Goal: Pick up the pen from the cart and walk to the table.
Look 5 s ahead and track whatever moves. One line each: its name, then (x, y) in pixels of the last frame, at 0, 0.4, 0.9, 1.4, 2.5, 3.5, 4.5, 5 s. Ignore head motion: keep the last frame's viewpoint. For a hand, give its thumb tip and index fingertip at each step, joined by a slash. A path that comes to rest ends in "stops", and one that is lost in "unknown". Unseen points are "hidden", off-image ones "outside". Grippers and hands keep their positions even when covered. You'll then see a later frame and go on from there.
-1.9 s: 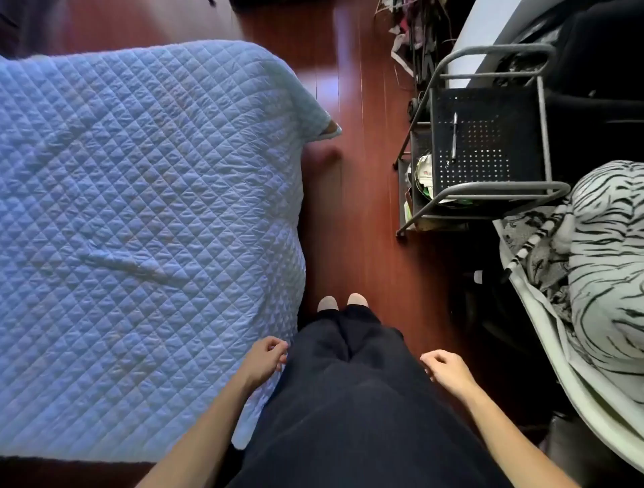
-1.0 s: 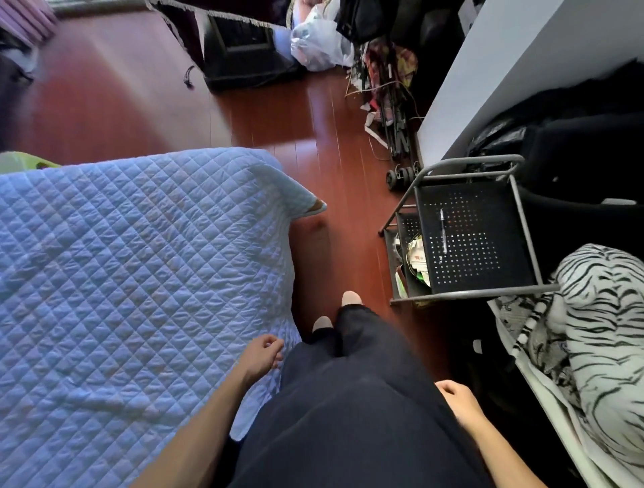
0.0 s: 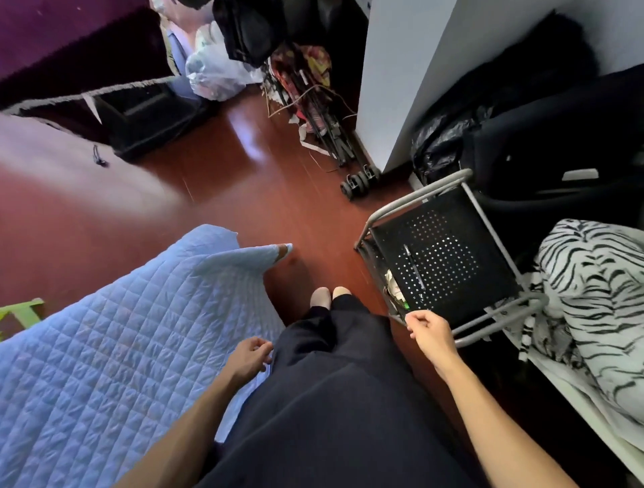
pen barrel with black grip: (415, 270) (415, 270) (413, 259) (415, 264) (385, 284) (257, 139) (112, 25) outside
clear pen cap with black clip: (408, 251) (408, 251) (409, 250) (412, 253) (373, 259) (239, 110) (86, 6) outside
left hand: (268, 348)/(269, 359) (287, 315)/(287, 324) (304, 303)/(303, 312) (304, 303)/(303, 313) (262, 333)/(265, 343) (171, 222)/(170, 225) (99, 177)/(96, 170) (3, 77)/(7, 76)
right hand: (408, 322)/(405, 325) (419, 279)/(419, 279) (412, 261)/(419, 260) (412, 264)/(417, 265) (376, 280)/(379, 276) (238, 122)/(243, 123) (91, 13)/(92, 13) outside

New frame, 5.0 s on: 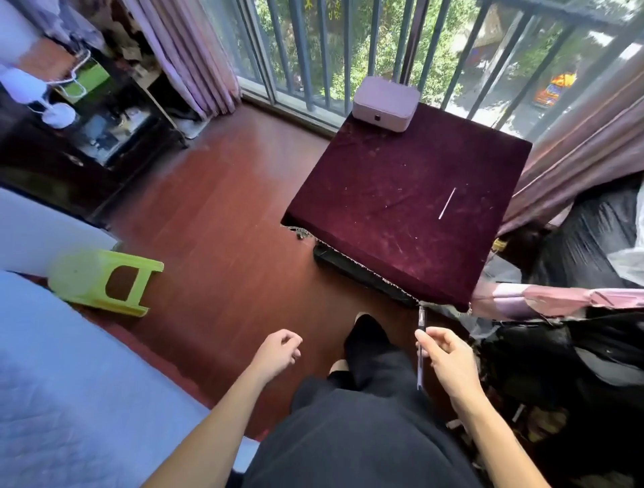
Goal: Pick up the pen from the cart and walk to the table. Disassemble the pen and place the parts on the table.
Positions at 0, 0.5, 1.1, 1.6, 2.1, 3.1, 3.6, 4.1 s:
pen barrel with black grip: (421, 349) (415, 259) (401, 212) (387, 190) (379, 199) (373, 202) stops
clear pen cap with black clip: (422, 315) (418, 228) (413, 186) (402, 168) (388, 183) (381, 193) stops
left hand: (295, 342)/(299, 349) (272, 321)/(275, 326) (306, 206)/(305, 210) (385, 175)/(392, 179) (383, 191)/(388, 189) (374, 199)/(380, 203) stops
right hand: (417, 336)/(419, 337) (412, 245)/(415, 248) (405, 200)/(406, 203) (392, 180)/(395, 184) (378, 200)/(385, 197) (381, 198)/(378, 200) (383, 202)/(381, 201) (382, 204)/(380, 203)

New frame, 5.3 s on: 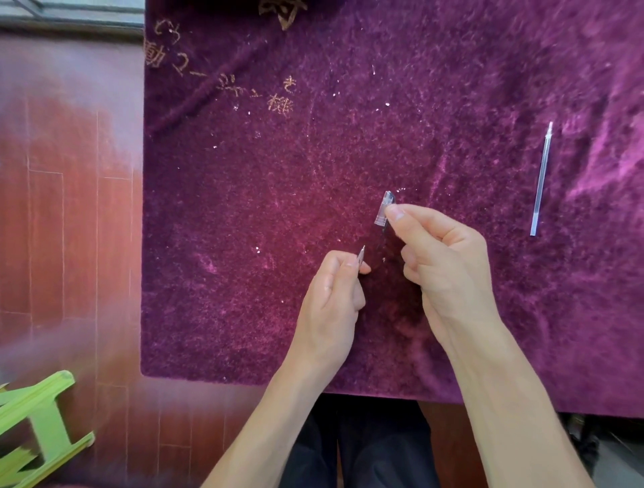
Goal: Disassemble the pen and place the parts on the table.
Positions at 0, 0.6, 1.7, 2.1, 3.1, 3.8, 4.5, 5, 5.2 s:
pen barrel with black grip: (355, 277) (333, 280) (340, 284) (351, 279) (363, 281) stops
clear pen cap with black clip: (384, 209) (363, 129) stops
small metal pen tip cone: (361, 254) (336, 243) (346, 246) (367, 252) (377, 257) (374, 255) (376, 254) stops
left hand: (350, 256)/(369, 274) (331, 258)/(351, 271) (338, 254)/(359, 270) (353, 261)/(376, 272) (361, 269)/(381, 280) stops
right hand: (395, 211)/(387, 215) (371, 121)/(362, 126) (386, 215)/(373, 218) (367, 255)/(364, 256) (388, 245)/(375, 266) (381, 251)/(367, 256) (380, 250)/(374, 258) stops

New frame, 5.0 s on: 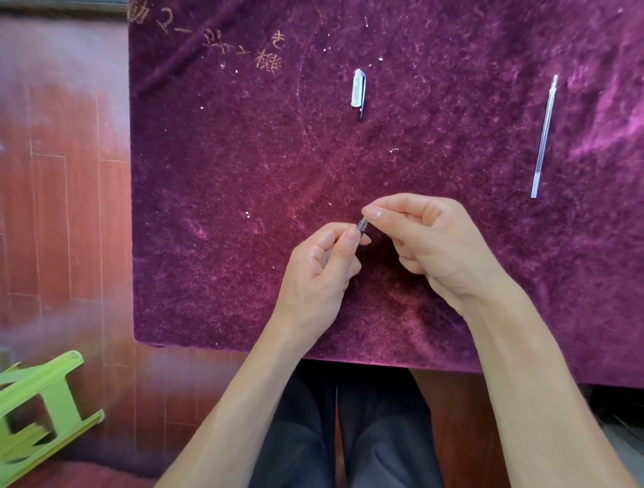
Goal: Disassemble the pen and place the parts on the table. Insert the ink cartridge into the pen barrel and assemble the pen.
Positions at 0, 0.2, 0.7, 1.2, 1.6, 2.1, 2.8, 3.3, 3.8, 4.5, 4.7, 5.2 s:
pen barrel with black grip: (357, 239) (356, 240) (343, 229) (328, 219) (327, 219) (328, 218) (348, 230) (363, 241) (366, 240) (366, 235) (366, 227) (387, 194)
small metal pen tip cone: (367, 213) (367, 212) (379, 175) (374, 88) (375, 95) stops
thin ink cartridge: hidden hidden (351, 200) (331, 193) (331, 192) (331, 192) (359, 205) (377, 219) (381, 219) (468, 185) (498, 179) (572, 139)
left hand: (350, 230)/(370, 244) (350, 230)/(369, 243) (338, 223)/(357, 233) (325, 215)/(344, 222) (326, 214)/(343, 223) (327, 214)/(344, 223) (349, 223)/(364, 235) (359, 235)/(371, 247) (362, 236)/(372, 251) (359, 234)/(373, 250) (361, 224)/(376, 239) (383, 192)/(397, 208)
right hand: (370, 213)/(363, 220) (371, 211)/(364, 216) (390, 171)/(383, 173) (386, 85)/(378, 81) (383, 97)/(376, 90) (382, 98)/(376, 84) (368, 221)/(360, 219) (382, 231)/(375, 225) (404, 199)/(397, 198) (500, 140)/(492, 142) (521, 130)/(514, 134) (579, 89)/(575, 86)

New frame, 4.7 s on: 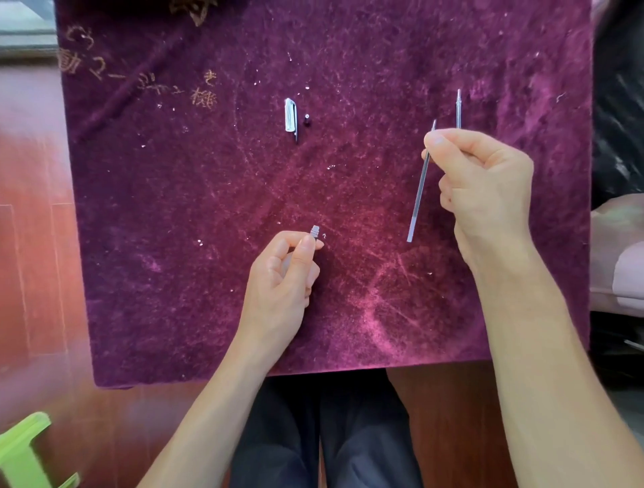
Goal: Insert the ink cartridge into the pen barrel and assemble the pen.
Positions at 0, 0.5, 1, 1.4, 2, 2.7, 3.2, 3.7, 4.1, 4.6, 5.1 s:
pen barrel with black grip: (312, 239) (328, 207) (335, 211) (336, 211) (335, 211) (310, 240) (316, 251) (318, 251) (324, 248) (327, 244) (333, 250)
thin ink cartridge: (422, 183) (478, 143) stops
thin ink cartridge: (459, 118) (459, 118) (459, 118) (459, 118) (460, 140) (371, 185) (362, 200) (368, 205) (373, 203) (376, 199) (377, 197)
left hand: (307, 238)/(323, 249) (324, 206)/(339, 219) (332, 212)/(346, 221) (334, 210)/(348, 221) (332, 211)/(347, 221) (307, 240)/(320, 249) (313, 254)/(325, 263) (315, 254)/(326, 263) (321, 251)/(332, 259) (324, 246)/(335, 255) (330, 252)/(340, 262)
right hand: (433, 139)/(429, 142) (477, 100)/(475, 97) (483, 93)/(477, 92) (458, 92)/(460, 104) (465, 101)/(466, 127) (392, 138)/(382, 157) (399, 172)/(388, 185) (407, 176)/(396, 186) (413, 178)/(401, 187) (416, 173)/(403, 183) (409, 157)/(400, 172)

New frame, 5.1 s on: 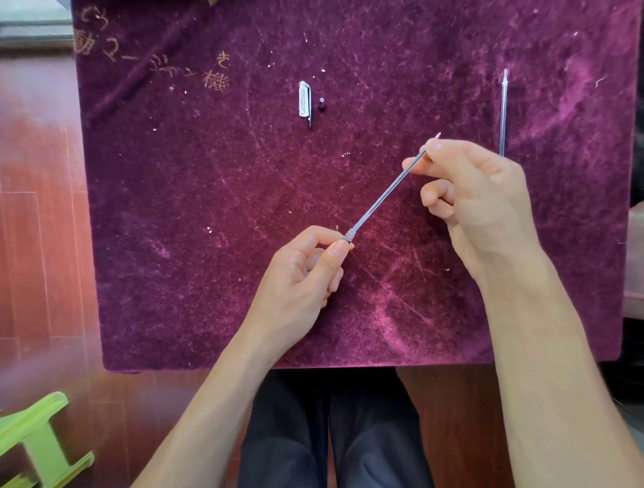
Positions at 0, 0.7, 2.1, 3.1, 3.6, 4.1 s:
pen barrel with black grip: (345, 241) (340, 237) (299, 207) (297, 214) (304, 217) (306, 217)
small metal pen tip cone: (322, 103) (322, 103) (322, 103) (319, 173) (312, 185) (311, 192)
thin ink cartridge: (393, 185) (353, 213) (304, 182) (302, 192) (310, 196) hidden
left hand: (341, 243)/(351, 254) (335, 241)/(349, 247) (297, 207)/(313, 215) (294, 217)/(311, 223) (300, 220)/(316, 226) (300, 219)/(315, 226)
right hand: (429, 144)/(419, 159) (373, 183)/(369, 186) (328, 106)/(328, 91) (325, 177)/(317, 166) (321, 189)/(308, 177) (320, 197)/(307, 184)

